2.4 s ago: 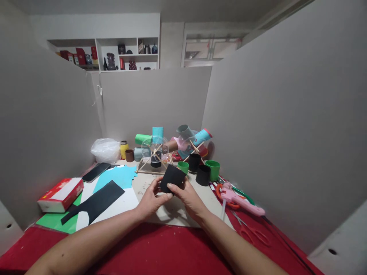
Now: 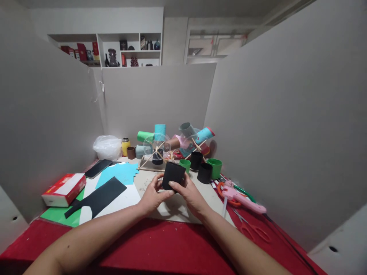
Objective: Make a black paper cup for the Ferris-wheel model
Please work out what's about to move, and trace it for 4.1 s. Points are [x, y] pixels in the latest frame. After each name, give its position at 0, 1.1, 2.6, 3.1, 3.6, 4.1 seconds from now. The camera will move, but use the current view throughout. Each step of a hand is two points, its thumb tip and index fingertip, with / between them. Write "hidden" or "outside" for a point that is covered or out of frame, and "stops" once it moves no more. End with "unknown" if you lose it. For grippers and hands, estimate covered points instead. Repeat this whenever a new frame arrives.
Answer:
right hand: [171, 181]/[173, 170] [170, 182]/[174, 169] [170, 183]/[172, 168] [170, 182]/[176, 163] stops

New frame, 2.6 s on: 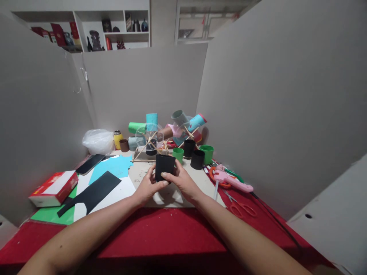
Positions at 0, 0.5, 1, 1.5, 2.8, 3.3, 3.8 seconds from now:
black paper cup: [165, 168] [167, 171] [166, 172] [166, 171] [165, 175] [162, 175] [158, 171]
left hand: [168, 182]/[161, 165] [169, 186]/[160, 164] [169, 186]/[160, 164] [169, 185]/[159, 164] [155, 166]/[167, 172] [172, 186]/[165, 169] [170, 183]/[163, 173]
right hand: [163, 173]/[165, 158] [163, 172]/[169, 153] [163, 172]/[170, 154] [164, 172]/[170, 153] [163, 176]/[168, 152] [161, 180]/[163, 154] [239, 202]/[240, 202]

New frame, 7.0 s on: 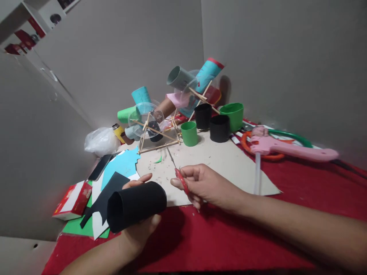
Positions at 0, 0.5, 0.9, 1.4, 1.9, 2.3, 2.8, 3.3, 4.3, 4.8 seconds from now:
black paper cup: [137, 206] [137, 199] [137, 202] [140, 199] [143, 195] [143, 191] [143, 189] [137, 204] [134, 221] [132, 223]
red-handled scissors: [180, 177] [178, 202] [175, 209] [176, 210] [177, 207] [176, 206] [176, 205] [177, 212] stops
left hand: [161, 210]/[143, 184] [160, 199]/[139, 177] [159, 199]/[138, 178] [161, 201]/[143, 179] [164, 198]/[160, 202] [162, 197]/[162, 199] [160, 197]/[159, 197] [159, 200]/[146, 180] [162, 218]/[142, 189] [159, 220]/[138, 193]
right hand: [167, 187]/[183, 190] [165, 206]/[179, 222] [161, 216]/[180, 231] [164, 214]/[182, 231] [166, 214]/[184, 231] [165, 213]/[183, 230] [165, 211]/[187, 229] [162, 223]/[191, 225] [179, 225]/[196, 228] [179, 226]/[198, 227]

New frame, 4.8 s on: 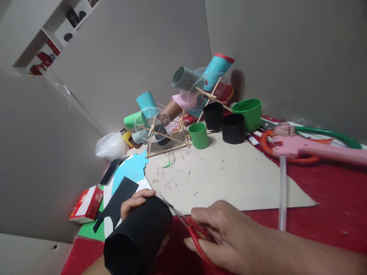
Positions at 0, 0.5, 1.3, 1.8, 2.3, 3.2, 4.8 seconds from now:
black paper cup: [138, 235] [138, 232] [141, 209] [142, 208] [141, 194] [149, 214] hidden
red-handled scissors: [188, 224] [189, 220] [188, 213] [188, 210] [189, 203] [192, 207] [191, 212]
left hand: [167, 232]/[144, 203] [169, 235]/[147, 195] [164, 207]/[146, 185] [166, 206]/[148, 181] [138, 184]/[154, 176] [150, 183]/[162, 192] unknown
right hand: [189, 239]/[211, 242] [189, 232]/[211, 237] [189, 217]/[200, 228] [192, 216]/[202, 227] [194, 210]/[200, 219] [185, 217]/[206, 227] [197, 221]/[209, 227]

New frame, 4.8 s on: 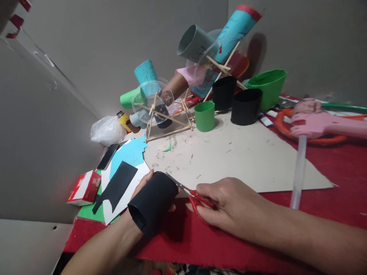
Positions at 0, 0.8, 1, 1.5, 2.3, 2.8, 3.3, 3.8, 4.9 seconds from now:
black paper cup: hidden [150, 201] [151, 202] [156, 211] stops
right hand: [199, 204]/[213, 210] [199, 200]/[212, 209] [198, 201]/[210, 208] [195, 205]/[210, 211] [199, 206]/[217, 212] [200, 209]/[219, 213] stops

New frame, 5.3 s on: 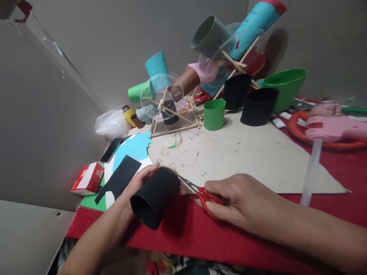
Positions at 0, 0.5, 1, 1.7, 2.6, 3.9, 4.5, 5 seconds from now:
black paper cup: [155, 198] [155, 198] [157, 202] [158, 203] [158, 204] [153, 200] [158, 210] [158, 210]
left hand: [162, 164]/[176, 174] [161, 166]/[172, 173] [164, 169]/[174, 176] [165, 172]/[177, 179] [166, 173]/[177, 181] [156, 165]/[176, 179] [162, 167]/[180, 188] [162, 164]/[183, 192]
right hand: [208, 198]/[223, 209] [207, 198]/[220, 208] [208, 201]/[220, 210] [206, 203]/[223, 211] [206, 203]/[222, 212] [205, 198]/[217, 206] [199, 206]/[220, 213] [202, 207]/[224, 212]

